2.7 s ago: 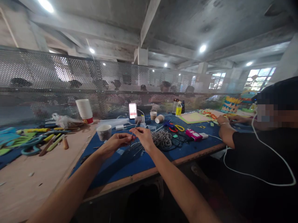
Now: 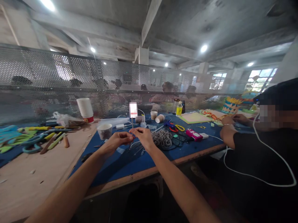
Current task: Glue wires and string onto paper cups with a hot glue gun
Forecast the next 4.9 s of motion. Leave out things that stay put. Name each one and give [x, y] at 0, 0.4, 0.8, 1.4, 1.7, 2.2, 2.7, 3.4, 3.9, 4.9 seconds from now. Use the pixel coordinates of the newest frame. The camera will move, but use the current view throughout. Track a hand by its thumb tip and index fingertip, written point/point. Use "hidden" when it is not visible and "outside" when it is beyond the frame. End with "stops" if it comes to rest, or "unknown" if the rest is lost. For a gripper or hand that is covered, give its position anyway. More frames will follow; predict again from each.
left hand: [134, 138]/[133, 140] [133, 137]/[134, 139] [134, 139]/[134, 139] [134, 139]/[133, 139] [134, 138]/[134, 139] [133, 137]/[132, 139] [130, 132]/[129, 131] [127, 130]/[126, 131] [128, 129]/[126, 130] [130, 134]/[133, 133]

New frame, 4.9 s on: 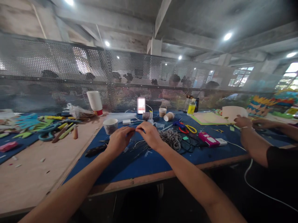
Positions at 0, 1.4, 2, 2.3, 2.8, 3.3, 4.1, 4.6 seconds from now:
right hand: [136, 130]/[136, 130] [136, 129]/[136, 129] [136, 130]/[136, 130] [136, 129]/[137, 129] [135, 130]/[137, 130] [135, 130]/[136, 131] [142, 122]/[140, 124] [136, 128]/[136, 129]

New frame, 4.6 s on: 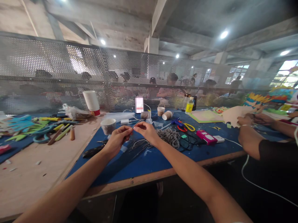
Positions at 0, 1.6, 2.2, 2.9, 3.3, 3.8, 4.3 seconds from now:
thin wire wrapped with gray string: [133, 126] [132, 126] [131, 126] [132, 122] [133, 123] [132, 123] [129, 121]
blue hot glue gun: [178, 123] [178, 123] [178, 123] [178, 123] [178, 122] [179, 116] [161, 106]
left hand: [134, 129]/[132, 131] [132, 129]/[131, 130] [131, 128]/[130, 130] [131, 128]/[129, 129] [132, 128]/[130, 131] [130, 127]/[130, 130] [128, 126]/[126, 129]

